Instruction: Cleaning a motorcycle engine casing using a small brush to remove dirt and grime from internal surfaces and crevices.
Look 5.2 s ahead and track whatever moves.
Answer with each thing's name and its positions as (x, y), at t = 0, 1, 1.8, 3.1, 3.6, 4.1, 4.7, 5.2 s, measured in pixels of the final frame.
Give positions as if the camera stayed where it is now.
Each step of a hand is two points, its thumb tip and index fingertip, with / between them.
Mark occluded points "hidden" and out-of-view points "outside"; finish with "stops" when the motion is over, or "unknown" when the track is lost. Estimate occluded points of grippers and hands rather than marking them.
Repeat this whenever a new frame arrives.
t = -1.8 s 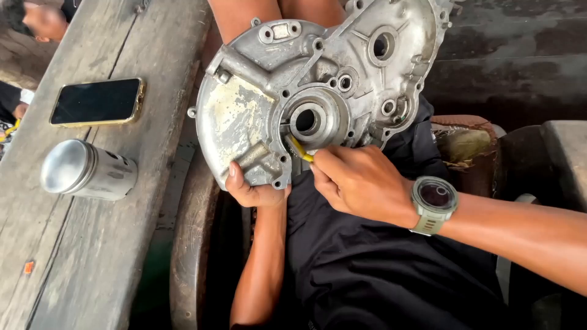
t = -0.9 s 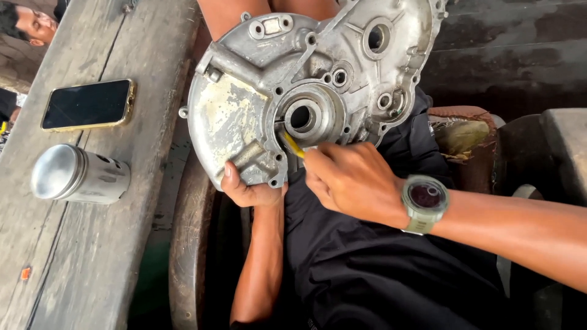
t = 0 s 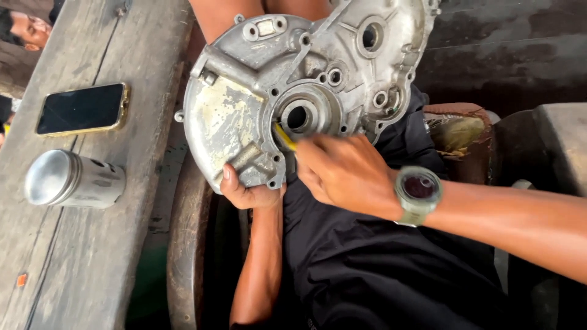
small yellow brush: (302, 154) (305, 158) (303, 148) (306, 160) (299, 154) (313, 164) (318, 162) (305, 162)
left hand: (225, 162)/(226, 145) (222, 166)/(222, 141) (226, 157)/(222, 131) (222, 160)/(229, 141) (219, 163)/(223, 140) (224, 161)/(231, 138) (224, 166)/(227, 145) (240, 163)/(242, 147)
right hand: (314, 151)/(317, 173) (311, 156)/(320, 176) (309, 147)/(320, 167) (312, 158)/(323, 178) (304, 151)/(314, 168) (318, 159)/(330, 180) (321, 159)/(329, 176) (306, 162)/(321, 181)

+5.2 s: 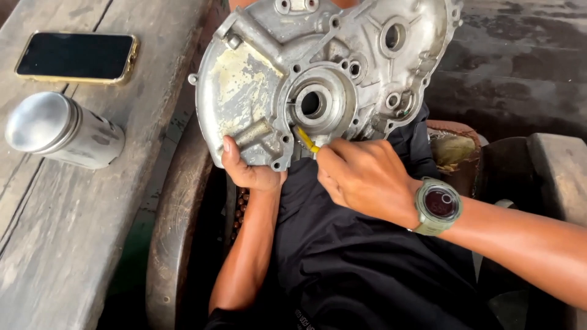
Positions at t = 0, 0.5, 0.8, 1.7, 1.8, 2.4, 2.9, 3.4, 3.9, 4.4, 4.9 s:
small yellow brush: (324, 156) (335, 155) (345, 155) (368, 142) (372, 142) (377, 139) (381, 129) (366, 87) (367, 97) (380, 82) (384, 81)
left hand: (236, 151)/(240, 134) (247, 152)/(244, 139) (253, 151)/(238, 146) (236, 143)/(238, 136) (232, 138)/(238, 132) (225, 131)/(231, 107) (226, 133)/(234, 121) (225, 134)/(229, 109) (230, 132)/(237, 112) (232, 131)/(236, 100) (230, 139)/(238, 138)
right hand: (325, 155)/(336, 177) (344, 152)/(356, 180) (343, 157)/(362, 175) (376, 146)/(385, 153) (378, 145)/(385, 150) (386, 139)/(390, 149) (381, 127)/(386, 133) (375, 90)/(355, 90) (353, 102)/(348, 108) (363, 85)/(359, 95) (362, 81)/(362, 91)

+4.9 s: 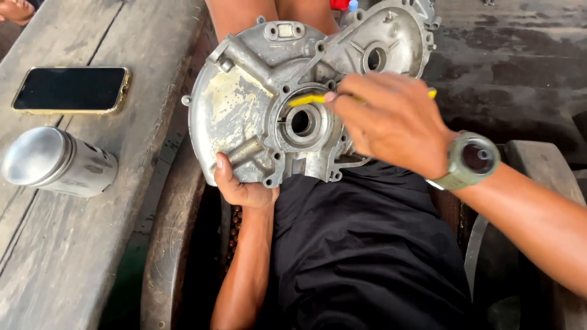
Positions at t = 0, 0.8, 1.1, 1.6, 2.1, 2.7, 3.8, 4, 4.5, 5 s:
small yellow brush: (360, 97) (350, 112) (345, 118) (357, 102) (348, 108) (361, 126) (357, 140) (359, 143) (357, 165) (365, 179)
left hand: (221, 158)/(229, 156) (241, 165)/(233, 160) (237, 162)/(233, 152) (245, 166)/(229, 163) (235, 159)/(237, 153) (259, 167)/(239, 167) (259, 164)/(245, 156) (263, 162)/(245, 158) (253, 154)/(280, 156) (266, 168)/(250, 158)
right hand: (340, 98)/(341, 107) (333, 116)/(339, 122) (324, 125)/(331, 126) (338, 102)/(355, 121) (332, 114)/(340, 119) (368, 126)/(376, 141) (364, 139)/(367, 148) (358, 136)/(360, 142) (349, 150)/(352, 155) (345, 163)/(348, 165)

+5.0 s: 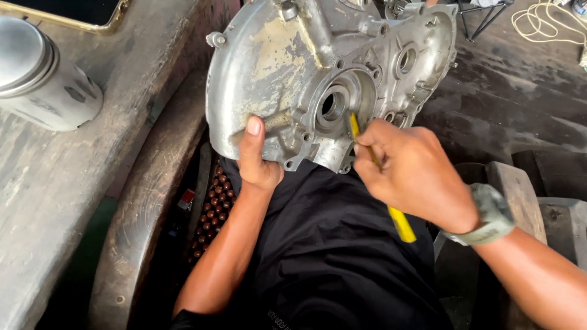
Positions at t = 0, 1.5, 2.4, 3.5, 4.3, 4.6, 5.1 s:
silver metal engine casing: (332, 76) (319, 73) (323, 73) (318, 73) (345, 77) (343, 75) (332, 77)
small yellow brush: (380, 172) (422, 104) (473, 55) (484, 62) (473, 58) (478, 52) (490, 61)
left hand: (270, 141)/(259, 126) (215, 122)/(219, 119) (261, 142)/(219, 124) (214, 116)/(209, 90) (225, 125)/(214, 67) (215, 127)/(204, 77) (193, 118)/(184, 89)
right hand: (362, 153)/(366, 155) (389, 118)/(401, 126) (457, 59)/(469, 58) (459, 42)/(470, 60) (448, 51)/(469, 74) (451, 55)/(481, 74) (454, 69)/(498, 87)

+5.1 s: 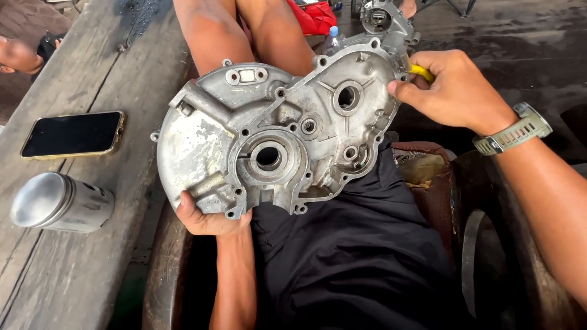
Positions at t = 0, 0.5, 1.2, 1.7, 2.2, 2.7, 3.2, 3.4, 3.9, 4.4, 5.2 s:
silver metal engine casing: (280, 129) (285, 135) (285, 136) (281, 133) (284, 133) (283, 132) (294, 128) (295, 127) (305, 123) (295, 128) (295, 126)
small yellow brush: (420, 71) (426, 80) (417, 82) (426, 48) (394, 85) (370, 88) (357, 98) (356, 99) (373, 97) (356, 105) (364, 96)
left hand: (180, 194)/(174, 171) (185, 198)/(177, 181) (173, 191)/(176, 162) (178, 186)/(179, 153) (192, 185)/(199, 170) (192, 186)/(200, 157) (227, 191)/(217, 188) (217, 181)/(229, 187) (222, 198)/(225, 182) (223, 187)/(226, 184) (226, 184)/(235, 183)
right hand: (392, 86)/(436, 91) (398, 86)/(396, 89) (403, 70)/(390, 64) (410, 58)/(401, 39) (374, 90)/(381, 74) (343, 92)/(347, 83) (328, 98)/(334, 104) (328, 98)/(335, 98) (343, 92)/(347, 93) (328, 102)/(331, 109) (339, 93)/(343, 92)

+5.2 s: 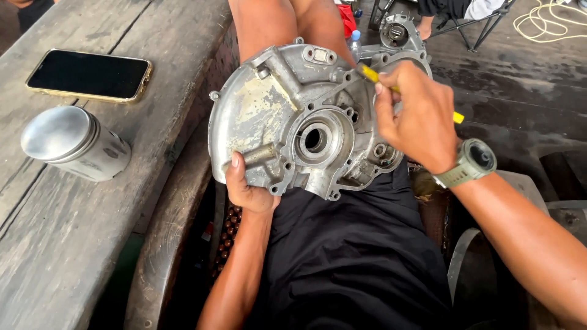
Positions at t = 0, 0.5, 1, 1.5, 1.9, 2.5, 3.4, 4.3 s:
small yellow brush: (408, 93) (381, 106) (384, 101) (395, 97) (381, 100) (395, 99) (432, 94) (408, 102)
left hand: (240, 160)/(251, 161) (235, 162)/(250, 166) (239, 159)/(254, 168) (235, 163)/(251, 172) (239, 158)/(258, 164) (230, 169)/(242, 161) (235, 169)/(232, 162) (234, 172)/(234, 169)
right hand: (384, 87)/(388, 86) (351, 109)/(354, 112) (354, 109)/(356, 111) (370, 104)/(373, 109) (350, 108)/(358, 118) (366, 106)/(373, 113) (403, 98)/(407, 97) (376, 112)/(380, 121)

